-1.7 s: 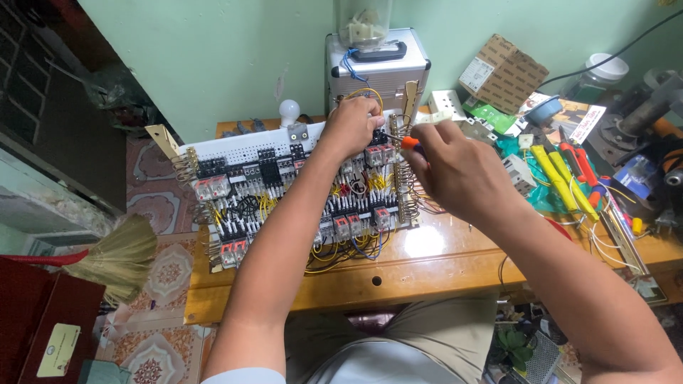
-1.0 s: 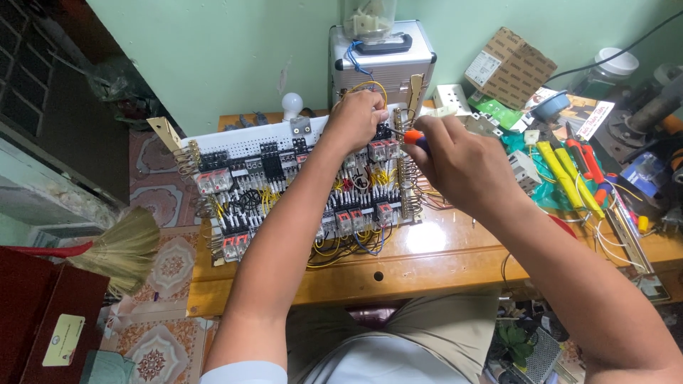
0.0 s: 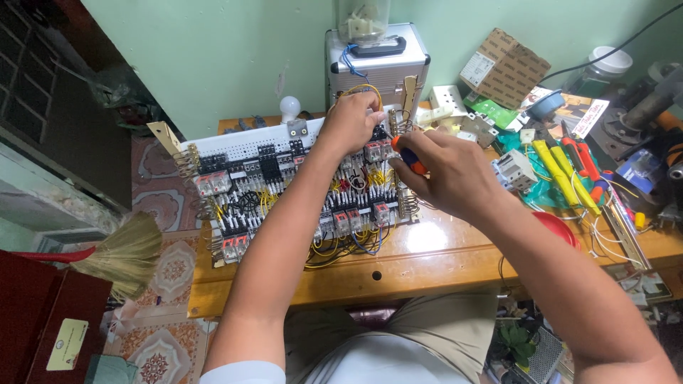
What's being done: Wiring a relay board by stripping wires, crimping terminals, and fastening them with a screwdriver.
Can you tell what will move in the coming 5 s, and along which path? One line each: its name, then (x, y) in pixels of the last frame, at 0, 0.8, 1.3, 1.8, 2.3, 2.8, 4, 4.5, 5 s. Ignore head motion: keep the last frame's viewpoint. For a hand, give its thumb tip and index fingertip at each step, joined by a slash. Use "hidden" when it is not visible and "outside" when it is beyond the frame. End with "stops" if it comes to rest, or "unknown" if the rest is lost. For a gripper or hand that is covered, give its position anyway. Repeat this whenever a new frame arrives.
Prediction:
orange and blue screwdriver: (398, 144) (425, 141) (397, 130) (398, 132) (400, 131) (402, 132) (401, 133) (305, 163) (266, 166)
long yellow wire: (365, 85) (341, 84) (326, 105) (309, 114) (313, 107) (318, 103) (316, 107) stops
left hand: (381, 116)/(376, 116) (319, 94)/(326, 84) (273, 108)/(279, 102) (254, 126)/(256, 123) (258, 124)/(257, 117) (266, 128)/(269, 121) (261, 134)/(264, 125) stops
right hand: (397, 164)/(402, 148) (442, 158)/(442, 137) (404, 144)/(408, 127) (407, 144)/(414, 128) (410, 142)/(417, 127) (413, 141)/(420, 125) (414, 147)/(422, 129) (321, 174)/(319, 153) (275, 185)/(275, 161)

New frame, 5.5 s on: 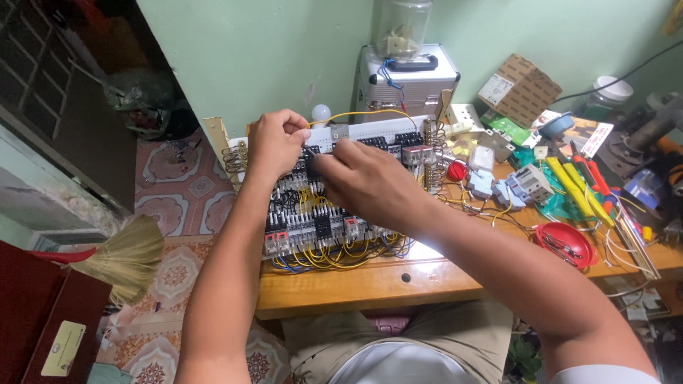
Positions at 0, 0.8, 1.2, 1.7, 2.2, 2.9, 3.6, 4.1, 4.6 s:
orange and blue screwdriver: (313, 163) hidden hidden (318, 157) (323, 161) (330, 167) (329, 168) hidden hidden
right hand: (324, 180)/(321, 164) (309, 177)/(298, 170) (312, 171)/(293, 166) (322, 172)/(299, 164) (327, 170)/(316, 170) (325, 178)/(321, 179) (326, 179)/(322, 179) (325, 181)/(319, 182) (313, 179)/(310, 180)

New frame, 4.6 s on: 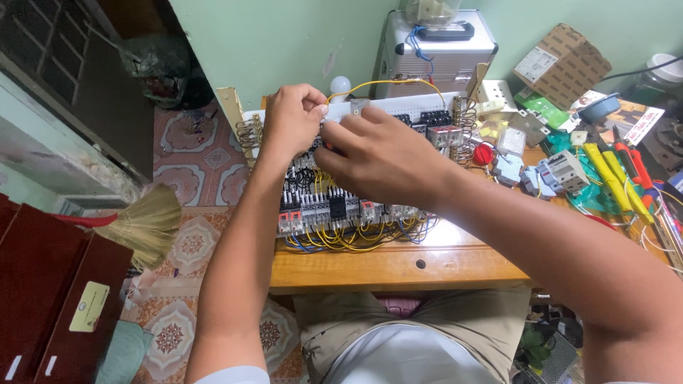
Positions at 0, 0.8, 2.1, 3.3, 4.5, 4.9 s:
right hand: (329, 158)/(326, 158) (321, 155)/(312, 157) (341, 141)/(337, 143) (343, 145)/(325, 130) (337, 152)/(325, 136) (341, 146)/(339, 132)

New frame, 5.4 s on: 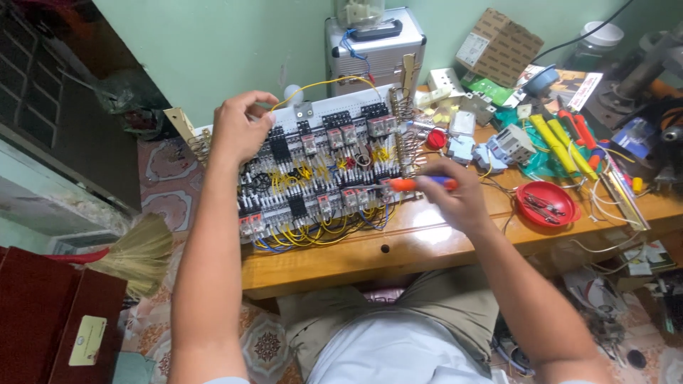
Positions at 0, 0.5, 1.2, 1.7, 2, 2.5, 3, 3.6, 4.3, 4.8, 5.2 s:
orange and blue screwdriver: (401, 185) (447, 195) (480, 241) (487, 230) (524, 197) (473, 174) (440, 186) (440, 187) (439, 183) (474, 159) (429, 113)
short yellow wire: (488, 172) (488, 172) (495, 174) (512, 144) (474, 145) (428, 157) (405, 152) (398, 139) (391, 139) (384, 64) (382, 62)
left hand: (269, 119)/(276, 103) (265, 115)/(272, 104) (497, 166)/(487, 158) (500, 151)/(501, 151) (463, 153)/(469, 153) (415, 162)/(415, 153) (404, 145)/(406, 148) (362, 156)/(357, 137) (412, 150)/(412, 145) (382, 87)/(381, 88) (380, 87)/(378, 91)
right hand: (415, 181)/(415, 173) (466, 191)/(460, 191) (486, 228)/(479, 231) (500, 213)/(487, 222) (518, 172)/(513, 166) (447, 157)/(445, 157) (421, 164)/(417, 166) (424, 167)/(421, 167) (418, 166)/(416, 164) (473, 139)/(471, 129) (435, 121)/(442, 108)

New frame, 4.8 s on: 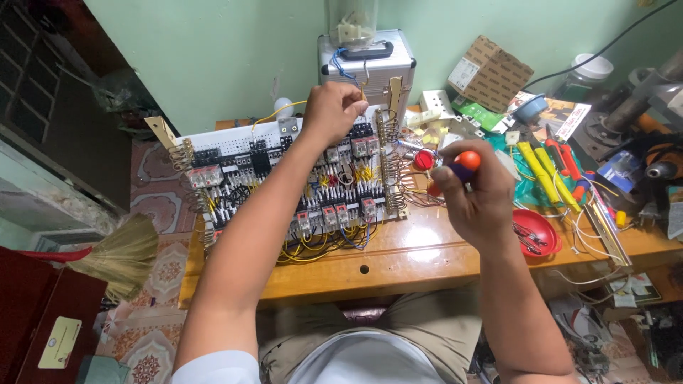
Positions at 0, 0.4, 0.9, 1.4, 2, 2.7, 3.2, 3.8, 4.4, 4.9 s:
orange and blue screwdriver: (442, 183) (401, 134) (382, 136) (377, 133) (380, 135) (378, 135) hidden hidden hidden hidden
short yellow wire: (366, 81) (363, 79) (362, 76) (363, 77) (360, 94) stops
right hand: (441, 164)/(440, 153) (406, 143)/(414, 130) (378, 148)/(383, 135) (384, 140)/(386, 134) (383, 148)/(394, 141) (383, 150)/(388, 139) (382, 141)/(374, 129) (375, 142)/(372, 128) (382, 145)/(373, 130) (377, 151)/(376, 133)

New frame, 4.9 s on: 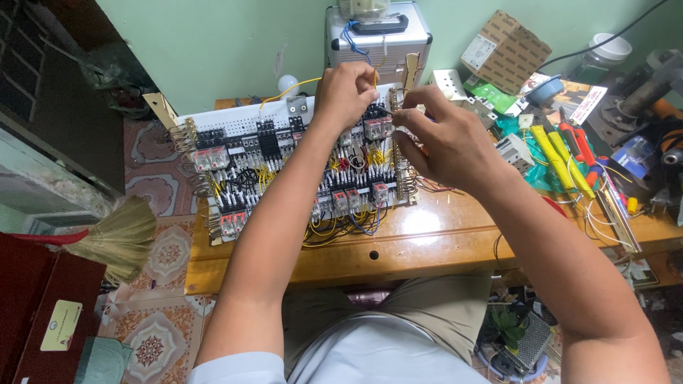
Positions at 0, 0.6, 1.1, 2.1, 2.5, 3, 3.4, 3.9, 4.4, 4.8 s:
orange and blue screwdriver: hidden (398, 118) (400, 117) (397, 120) (397, 119) (398, 123) (398, 124) (387, 120) (349, 121) (338, 126)
short yellow wire: (376, 71) (377, 61) (376, 61) (370, 83) (362, 79) (362, 79) (354, 87) stops
left hand: (376, 94)/(379, 85) (377, 95)/(376, 84) (376, 95)/(376, 84) (371, 77)/(373, 72) (348, 69)/(350, 50) (337, 55)/(328, 69) (328, 86)/(327, 92) (324, 91)/(326, 87) stops
right hand: (399, 135)/(399, 116) (397, 130)/(406, 114) (394, 132)/(408, 113) (396, 137)/(407, 116) (394, 138)/(409, 123) (395, 142)/(410, 128) (401, 142)/(407, 122) (384, 133)/(393, 115) (352, 129)/(359, 114) (342, 137)/(345, 126)

